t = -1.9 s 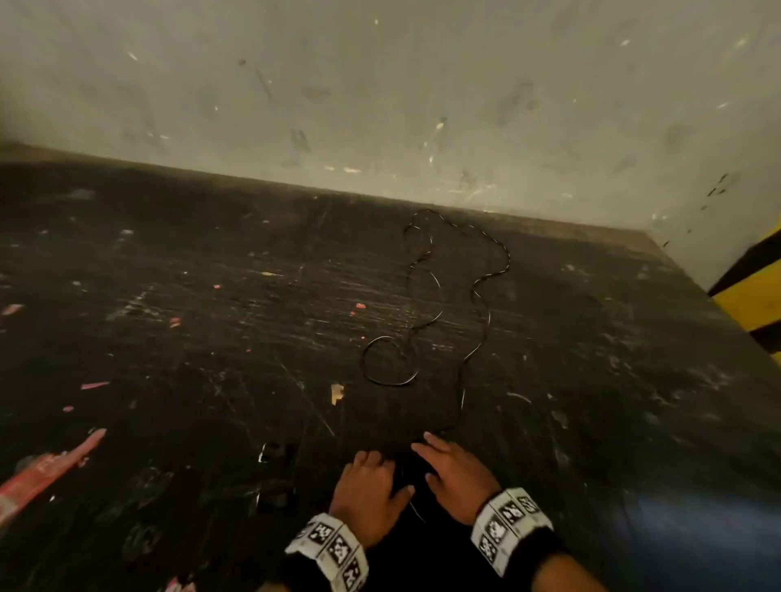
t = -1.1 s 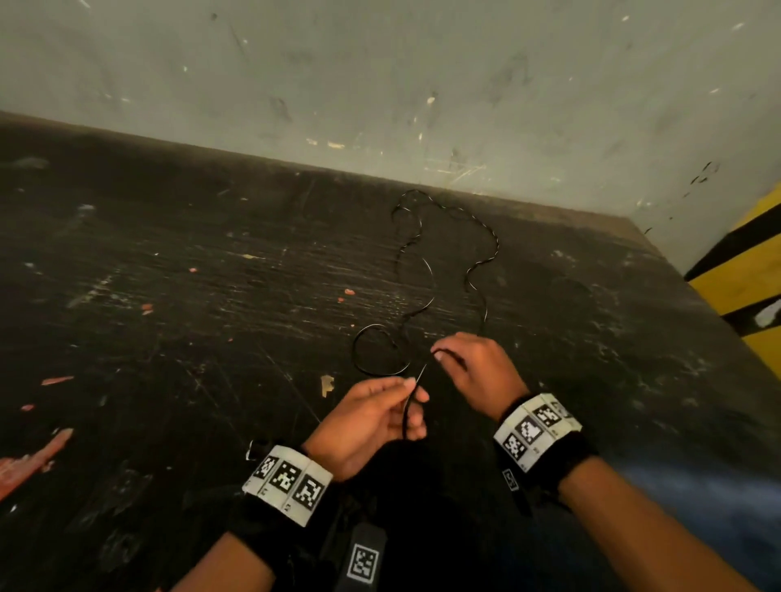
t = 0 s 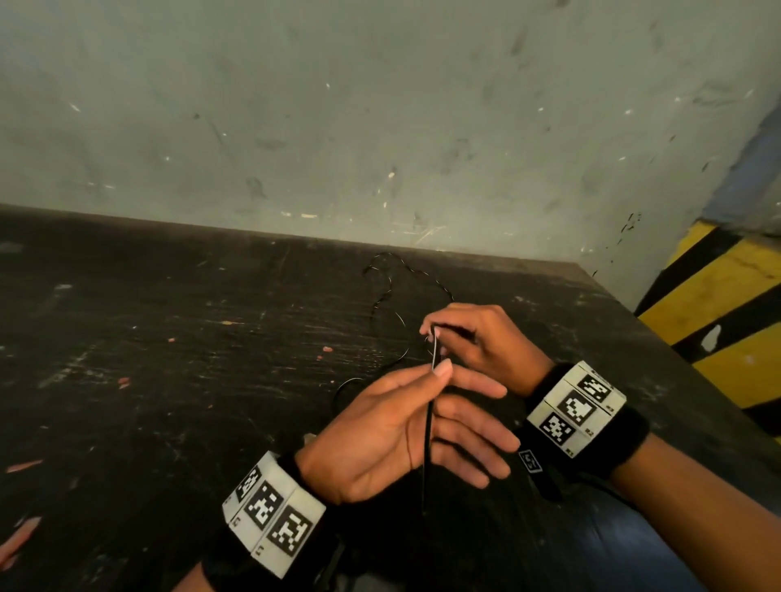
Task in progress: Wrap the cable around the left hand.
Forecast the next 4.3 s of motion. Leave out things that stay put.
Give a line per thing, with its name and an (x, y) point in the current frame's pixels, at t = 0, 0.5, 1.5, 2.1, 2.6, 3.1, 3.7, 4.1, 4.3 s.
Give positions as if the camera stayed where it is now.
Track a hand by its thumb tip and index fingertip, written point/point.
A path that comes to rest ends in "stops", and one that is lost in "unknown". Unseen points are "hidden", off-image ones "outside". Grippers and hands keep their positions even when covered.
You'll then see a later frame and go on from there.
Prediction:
black cable: (433, 348) (398, 366) (401, 382) (418, 362) (403, 352) (369, 343) (413, 389) (397, 360) (380, 342)
left hand: (448, 365)/(506, 388) (408, 339)/(423, 290) (395, 347)/(406, 305) (443, 404)/(460, 337) (440, 351)/(465, 281) (383, 297)/(354, 240) (441, 373)/(470, 337) (417, 304)/(453, 270) (386, 272)/(406, 248)
right hand: (430, 323)/(426, 335) (424, 396)/(409, 404) (457, 344)/(445, 352) (423, 261)/(427, 256) (424, 296)/(429, 312) (375, 418)/(381, 427) (442, 292)/(448, 285) (438, 318)/(447, 344) (390, 404)/(383, 406)

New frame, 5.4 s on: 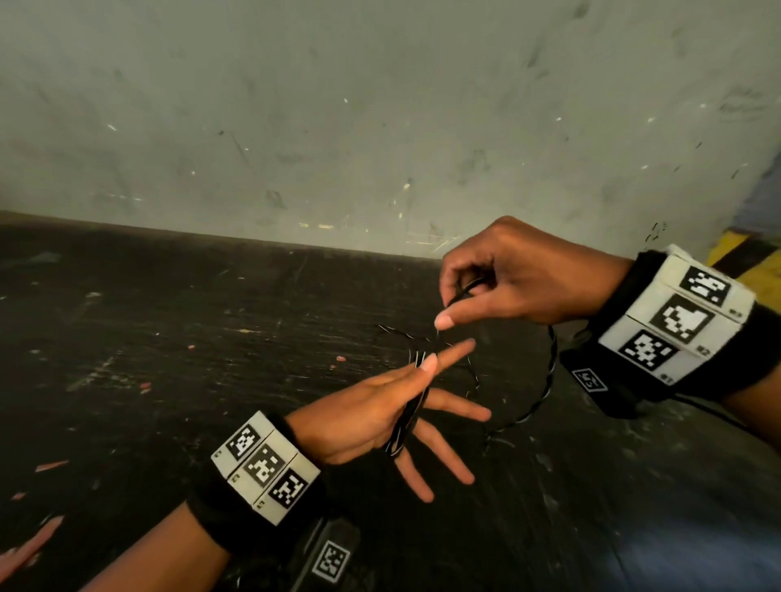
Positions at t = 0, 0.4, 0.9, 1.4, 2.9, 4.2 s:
black cable: (412, 405) (402, 385) (375, 350) (406, 398) (399, 387) (374, 383)
left hand: (443, 359)/(475, 337) (428, 323)/(483, 318) (363, 279)/(391, 279) (421, 346)/(462, 338) (418, 319)/(473, 319) (397, 323)/(425, 326)
right hand: (430, 324)/(441, 315) (432, 312)/(444, 326) (372, 444)/(375, 453) (442, 288)/(452, 285) (423, 302)/(443, 296) (410, 299)/(432, 291)

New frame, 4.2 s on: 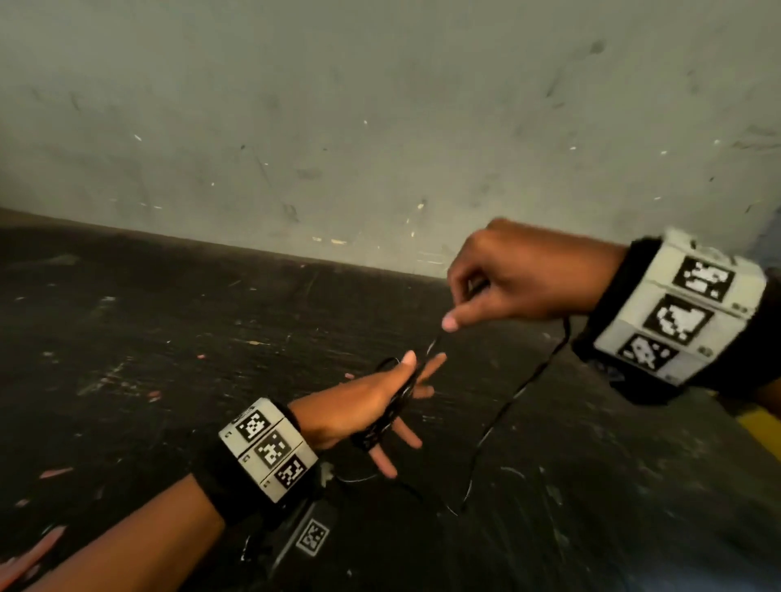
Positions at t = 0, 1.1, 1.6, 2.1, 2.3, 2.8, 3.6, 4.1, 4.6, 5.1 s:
black cable: (395, 409) (386, 356) (433, 391) (397, 298) (399, 331) (431, 393) (404, 312) (397, 358) (423, 383) (398, 294)
left hand: (420, 349)/(444, 352) (402, 300)/(408, 283) (447, 316)/(510, 335) (365, 229)/(404, 231) (388, 263)/(415, 261) (443, 316)/(497, 334) (407, 246)/(440, 241) (415, 300)/(428, 285) (437, 316)/(489, 311) (383, 225)/(409, 214)
right hand: (437, 327)/(459, 320) (424, 357)/(442, 362) (453, 280)/(492, 293) (394, 391)/(407, 409) (410, 375)/(424, 386) (466, 271)/(488, 269) (402, 378)/(391, 377) (419, 384)/(426, 396) (464, 300)/(483, 318) (391, 385)/(391, 376)

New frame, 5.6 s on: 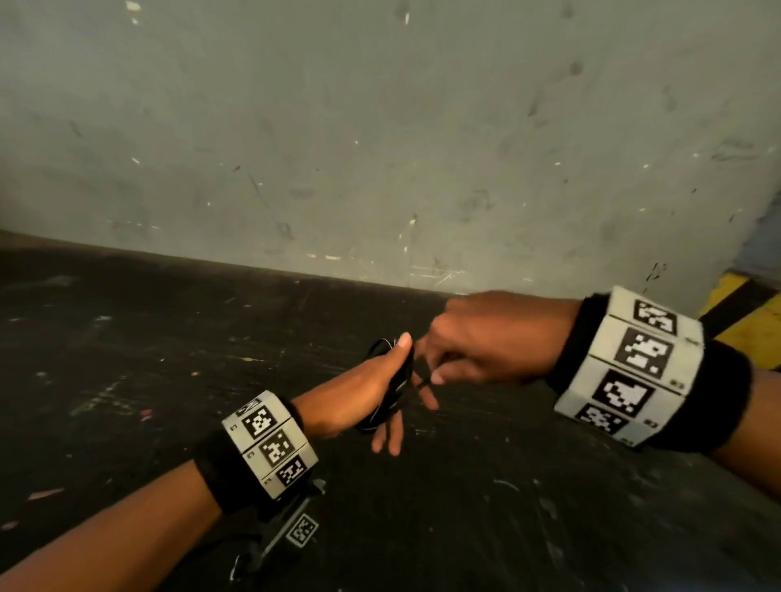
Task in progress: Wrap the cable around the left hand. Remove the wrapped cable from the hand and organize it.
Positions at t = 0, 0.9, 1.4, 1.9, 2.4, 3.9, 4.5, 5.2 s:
black cable: (393, 391) (356, 401) (277, 490) outside outside (331, 486) (312, 444) (317, 456)
black strap tie with buckle: (244, 568) hidden hidden hidden (235, 565) (329, 425) (303, 428) (309, 391)
left hand: (413, 336)/(446, 364) (358, 325)/(360, 393) (271, 425)/(284, 462) (193, 533)/(195, 570) (175, 572)/outside (336, 420)/(335, 441) (301, 377)/(308, 396) (318, 381)/(326, 421)
right hand: (423, 377)/(435, 385) (381, 351)/(373, 377) (289, 443)/(294, 464) (193, 553)/(199, 579) (252, 563)/(247, 560) (361, 440)/(366, 427) (320, 446)/(323, 439) (336, 431)/(333, 426)

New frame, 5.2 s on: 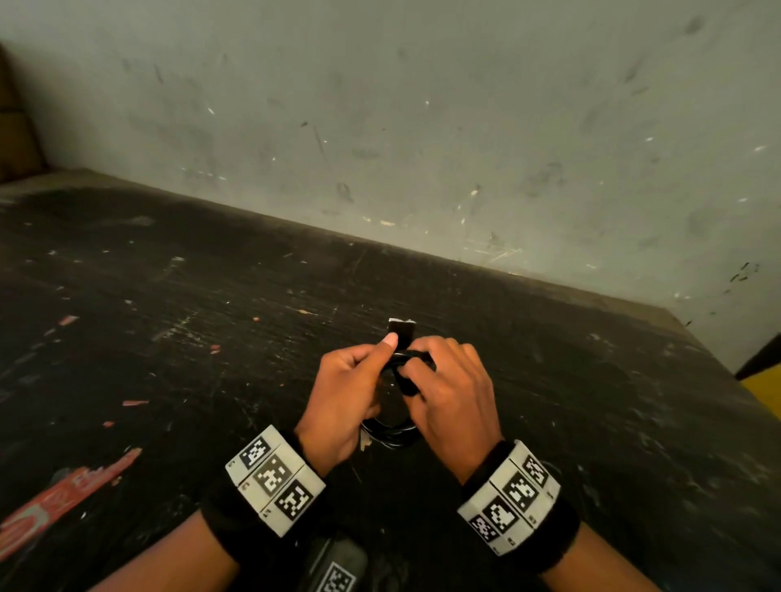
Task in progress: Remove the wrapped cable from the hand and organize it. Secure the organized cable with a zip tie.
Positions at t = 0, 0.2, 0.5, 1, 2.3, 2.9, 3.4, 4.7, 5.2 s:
black cable: (390, 403) (392, 400) (400, 415) (403, 412) (383, 422) (384, 422) (382, 431) (303, 471) (242, 564)
black strap tie with buckle: (402, 337) (399, 334) (416, 350) (416, 353) (418, 389) (423, 389) (427, 396) (328, 516) outside
left hand: (394, 333)/(403, 371) (390, 332)/(403, 360) (404, 348)/(418, 374) (403, 345)/(410, 376) (403, 336)/(386, 374) (420, 352)/(395, 382) (421, 354)/(399, 384) (289, 413)/(293, 434) (235, 487)/(246, 504)
right hand: (406, 383)/(403, 378) (404, 386)/(397, 375) (407, 378)/(399, 368) (412, 367)/(408, 356) (419, 393)/(422, 407) (424, 386)/(417, 396) (421, 404)/(421, 404) (350, 485)/(347, 492) (306, 532)/(306, 533)

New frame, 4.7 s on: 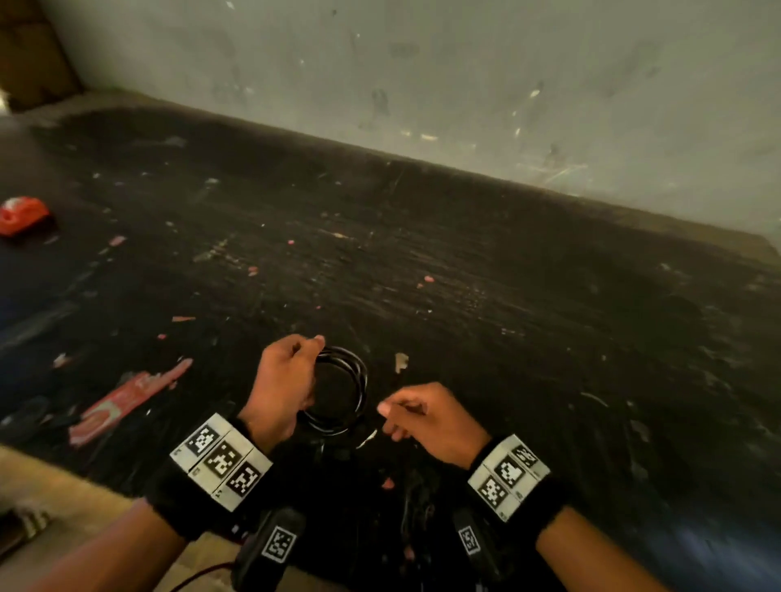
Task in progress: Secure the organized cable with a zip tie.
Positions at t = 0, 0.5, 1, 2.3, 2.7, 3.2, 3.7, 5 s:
black cable: (333, 391) (281, 468) (379, 439) (427, 376) (436, 360) (430, 360) (425, 361) (439, 389)
black strap tie with buckle: (359, 433) (295, 522) (360, 473) (446, 431) (459, 420) (444, 407) (420, 423) (414, 444)
black strap tie with buckle: hidden hidden (387, 376) (430, 317) (463, 294) (446, 313) (436, 311) (448, 327)
left hand: (319, 335)/(323, 355) (271, 401)/(283, 417) (388, 383)/(393, 406) (417, 314)/(422, 336) (429, 284)/(430, 316) (446, 283)/(441, 307) (422, 303)/(428, 316) (442, 341)/(449, 336)
right hand: (381, 406)/(379, 412) (340, 444)/(340, 444) (390, 393)/(387, 398) (448, 342)/(442, 317) (486, 304)/(487, 289) (446, 353)/(438, 344) (439, 351)/(430, 342) (452, 363)/(441, 353)

